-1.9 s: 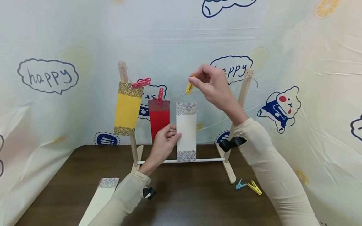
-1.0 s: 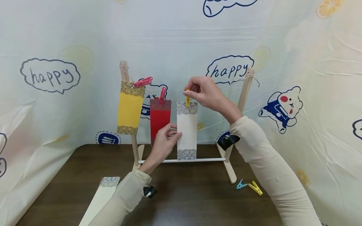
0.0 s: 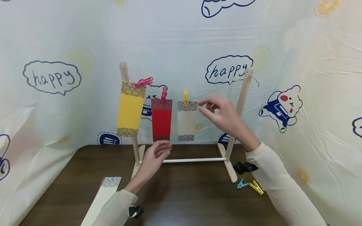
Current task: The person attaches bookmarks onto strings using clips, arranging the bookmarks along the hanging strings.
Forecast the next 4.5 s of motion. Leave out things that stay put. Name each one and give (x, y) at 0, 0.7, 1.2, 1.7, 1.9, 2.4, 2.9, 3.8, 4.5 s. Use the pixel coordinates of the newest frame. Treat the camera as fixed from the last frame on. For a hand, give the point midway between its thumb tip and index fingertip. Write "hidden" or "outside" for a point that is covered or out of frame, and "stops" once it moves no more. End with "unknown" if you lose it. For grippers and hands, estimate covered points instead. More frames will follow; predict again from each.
left hand: (165, 148) (145, 166) (131, 170) (120, 176) (115, 177) (107, 182) (105, 183) (99, 199) (95, 201)
right hand: (193, 107) (212, 143) (222, 156) (231, 168) (235, 171) (243, 176) (250, 181) (252, 188) (253, 188)

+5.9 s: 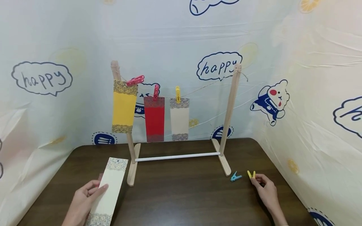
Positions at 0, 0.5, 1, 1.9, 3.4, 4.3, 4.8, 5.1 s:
white bookmark with patterned ends: (109, 193) (121, 194) (140, 191) (171, 173) (203, 127) (207, 118) (206, 119) (205, 122)
yellow clothespin: (252, 175) (255, 176) (252, 181) (253, 182) (243, 148) (211, 82) (205, 85) (206, 91)
left hand: (101, 186) (114, 188) (133, 186) (161, 171) (194, 127) (198, 118) stops
right hand: (247, 177) (247, 180) (248, 179) (248, 178) (240, 150) (205, 82) (198, 84) (199, 90)

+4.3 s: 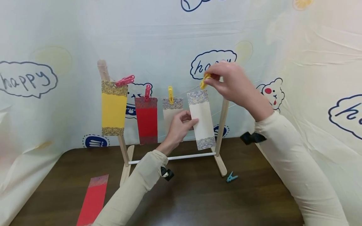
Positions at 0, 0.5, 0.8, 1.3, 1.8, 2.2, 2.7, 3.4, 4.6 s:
yellow clothespin: (205, 81) (199, 85) (200, 90) (200, 95) (198, 93) (197, 90) stops
left hand: (192, 119) (191, 120) (191, 121) (191, 125) (191, 123) (181, 135) (170, 152) (146, 168) (87, 191)
right hand: (199, 81) (192, 84) (192, 90) (192, 94) (191, 90) (199, 93) (215, 126) (223, 150) (234, 174)

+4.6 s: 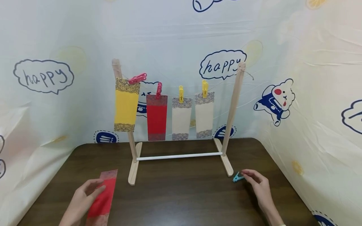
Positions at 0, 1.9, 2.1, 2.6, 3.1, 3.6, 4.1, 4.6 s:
red bookmark with patterned ends: (104, 198) (98, 198) (99, 197) (88, 181) (79, 173) (90, 163) (107, 152) (139, 138)
left hand: (100, 183) (87, 212) (87, 202) (77, 188) (71, 184) (86, 178) (104, 168) (132, 153)
right hand: (239, 173) (236, 180) stops

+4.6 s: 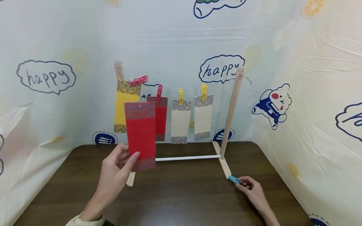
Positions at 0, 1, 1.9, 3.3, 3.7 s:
red bookmark with patterned ends: (141, 136) (195, 126) (213, 124) (232, 112) hidden
blue clothespin: (235, 180) (249, 157) (258, 120) (231, 72) hidden
left hand: (132, 153) (183, 141) (202, 138) (223, 124) unknown
right hand: (232, 182) (248, 160) (259, 120) (225, 67) unknown

